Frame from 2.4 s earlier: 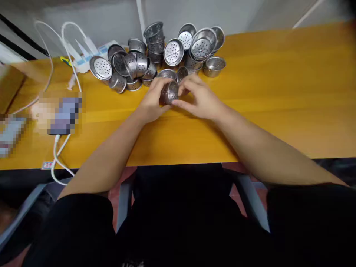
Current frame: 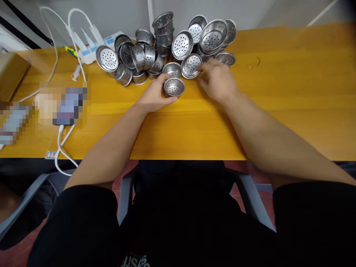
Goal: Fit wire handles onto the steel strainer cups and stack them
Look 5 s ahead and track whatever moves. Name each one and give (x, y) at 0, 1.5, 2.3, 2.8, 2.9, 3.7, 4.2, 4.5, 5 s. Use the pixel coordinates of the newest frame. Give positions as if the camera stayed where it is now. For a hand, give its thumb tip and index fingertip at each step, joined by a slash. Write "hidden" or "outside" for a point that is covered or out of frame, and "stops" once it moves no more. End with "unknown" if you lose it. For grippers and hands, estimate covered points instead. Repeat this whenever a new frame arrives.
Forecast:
perforated steel strainer cup: (174, 88) (167, 90) (167, 90) (167, 90) (167, 90) (167, 90) (176, 94) (181, 98) (173, 86)
perforated steel strainer cup: (191, 66) (180, 82) (176, 82) (177, 83) (175, 81) (173, 82) (174, 84) (180, 88) (172, 76)
perforated steel strainer cup: (172, 70) (172, 70) (172, 70) (172, 70) (172, 70) (172, 70) (172, 70) (172, 70) (202, 63)
thin curved wire handle: hidden hidden (187, 84) (189, 83) (194, 76) (221, 79) (240, 82) stops
left hand: (178, 101)/(172, 79) (184, 97)/(180, 67) (180, 98)/(183, 68) (178, 102)/(179, 72) (176, 101)/(175, 70) (178, 95)/(172, 70) (179, 99)/(174, 74) (182, 105)/(179, 78) (172, 86)/(164, 67)
right hand: (189, 81)/(195, 76) (182, 90)/(181, 81) (185, 98)/(184, 95) (189, 91)/(191, 91) (194, 81)/(196, 83) (209, 81)/(208, 74) (184, 87)/(178, 79) (181, 90)/(171, 75) (193, 79)/(195, 77)

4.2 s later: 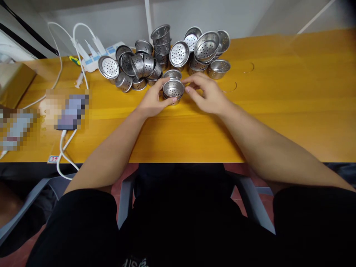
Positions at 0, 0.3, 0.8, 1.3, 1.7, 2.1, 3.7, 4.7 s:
perforated steel strainer cup: (174, 100) (178, 103) (171, 92) hidden hidden hidden (177, 101) (177, 103)
perforated steel strainer cup: (173, 90) (178, 93) (171, 82) (168, 74) (168, 74) (168, 74) (180, 91) (177, 97)
perforated steel strainer cup: (172, 75) (172, 75) (198, 70) (181, 80) (178, 85) (176, 91) (169, 76) (178, 84)
thin curved wire handle: hidden hidden hidden (183, 84) (181, 83) (184, 91) (216, 86) (216, 86)
left hand: (178, 103)/(172, 80) (181, 110)/(177, 83) (171, 91)/(163, 74) (184, 104)/(178, 67) (180, 101)/(179, 71) (180, 108)/(180, 78) (172, 91)/(168, 69) (181, 100)/(178, 81)
right hand: (182, 92)/(176, 85) (179, 95)/(170, 81) (190, 84)/(193, 83) (179, 101)/(178, 98) (184, 93)/(184, 87) (184, 109)/(182, 97) (181, 103)/(176, 86) (183, 99)/(176, 95)

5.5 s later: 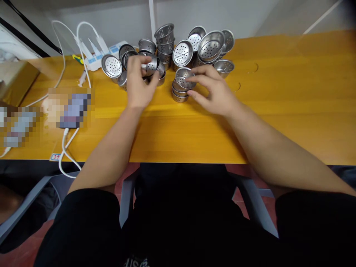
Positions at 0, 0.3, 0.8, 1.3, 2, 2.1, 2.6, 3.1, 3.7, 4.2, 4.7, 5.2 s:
perforated steel strainer cup: (141, 65) (142, 62) (149, 44) (164, 63) (166, 70) (168, 70) (180, 78) (181, 81) (182, 82) (184, 82) (166, 70) (162, 67)
thin curved wire handle: hidden hidden hidden hidden hidden hidden hidden (189, 81) (189, 83) (193, 83) (209, 63) hidden
left hand: (156, 73)/(150, 63) (140, 72)/(134, 68) (147, 70)/(146, 64) (167, 80)/(157, 72) (170, 83)/(153, 49) (173, 84)/(157, 51) (181, 103)/(175, 61) (181, 97)/(186, 64) (180, 97)/(189, 67) (178, 92)/(191, 68) (175, 82)/(162, 53) (168, 81)/(157, 60)
right hand: (185, 99)/(182, 82) (189, 96)/(186, 78) (189, 93)/(189, 71) (184, 95)/(183, 87) (180, 100)/(177, 89) (179, 100)/(176, 87) (175, 104)/(171, 83) (182, 97)/(183, 85) (185, 96)/(187, 91) (185, 99)/(185, 88) (207, 73)/(211, 67) (193, 95)/(196, 75)

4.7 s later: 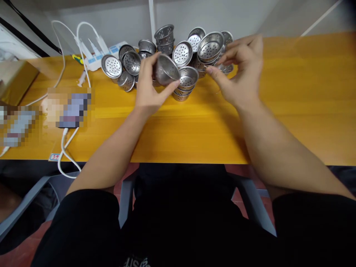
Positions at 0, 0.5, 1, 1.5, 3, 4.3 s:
perforated steel strainer cup: (180, 97) (180, 97) (175, 102) (176, 103) (179, 86) (179, 86)
perforated steel strainer cup: (182, 91) (182, 91) (175, 97) (177, 98) (181, 80) (181, 80)
perforated steel strainer cup: (187, 78) (187, 78) (176, 90) (177, 92) (183, 73) (183, 73)
perforated steel strainer cup: (166, 70) (162, 68) (176, 76) (179, 78) (185, 60) (185, 60)
perforated steel strainer cup: (151, 63) (151, 63) (151, 63) (151, 63) (152, 68) (201, 79)
perforated steel strainer cup: hidden hidden hidden hidden (160, 73) (177, 90)
thin curved wire handle: (209, 64) hidden hidden hidden (214, 91) hidden
left hand: (175, 83)/(162, 53) (168, 81)/(157, 60) (176, 88)/(171, 60) (178, 93)/(173, 66) (161, 80)/(154, 79) (178, 99)/(172, 96)
right hand: (207, 73)/(211, 68) (193, 96)/(196, 75) (183, 101)/(184, 61) (185, 91)/(175, 84) (177, 111)/(171, 95) (192, 96)/(202, 74)

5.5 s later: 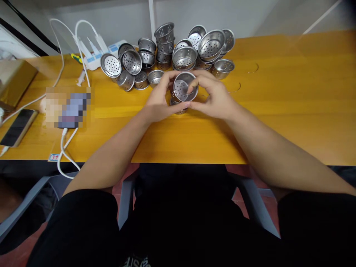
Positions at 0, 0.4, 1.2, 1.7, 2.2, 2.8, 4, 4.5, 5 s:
perforated steel strainer cup: (184, 87) (177, 91) (178, 94) (159, 73) (159, 70) (154, 48) (185, 49) (183, 43) (183, 43)
thin curved wire handle: (188, 93) (184, 92) (185, 96) (210, 94) hidden hidden hidden hidden hidden
left hand: (188, 105)/(181, 74) (187, 109)/(182, 77) (185, 107)/(185, 80) (164, 75)/(162, 70) (167, 78)/(158, 60) (158, 63)/(144, 44) (178, 72)/(163, 43) (171, 76)/(168, 66) (185, 115)/(183, 95)
right hand: (180, 112)/(186, 95) (179, 108)/(182, 98) (183, 112)/(188, 102) (202, 96)/(213, 92) (186, 92)/(187, 67) (189, 89)/(183, 75) (181, 91)/(189, 42) (191, 86)/(188, 69) (188, 104)/(184, 100)

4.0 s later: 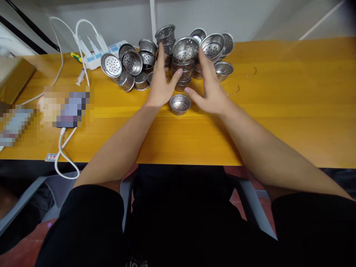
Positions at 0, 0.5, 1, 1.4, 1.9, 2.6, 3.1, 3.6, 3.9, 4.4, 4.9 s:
perforated steel strainer cup: (180, 105) (180, 105) (180, 103) (180, 92) (181, 92) (182, 91) (184, 94) (179, 93) (179, 96) stops
thin curved wire handle: hidden hidden hidden hidden (181, 93) (186, 93) (187, 96) (189, 99) (202, 96) (217, 95) (219, 95)
left hand: (178, 73)/(164, 45) (171, 77)/(168, 68) (185, 116)/(183, 97) (186, 109)/(184, 87) (178, 105)/(187, 80) (188, 105)/(189, 79) (189, 105)/(192, 84) (184, 108)/(185, 84) (180, 107)/(179, 87) (169, 86)/(164, 74) (168, 91)/(160, 83)
right hand: (181, 93)/(190, 45) (191, 88)/(188, 71) (188, 106)/(184, 102) (179, 107)/(175, 102) (178, 107)/(178, 102) (183, 104)/(189, 102) unknown

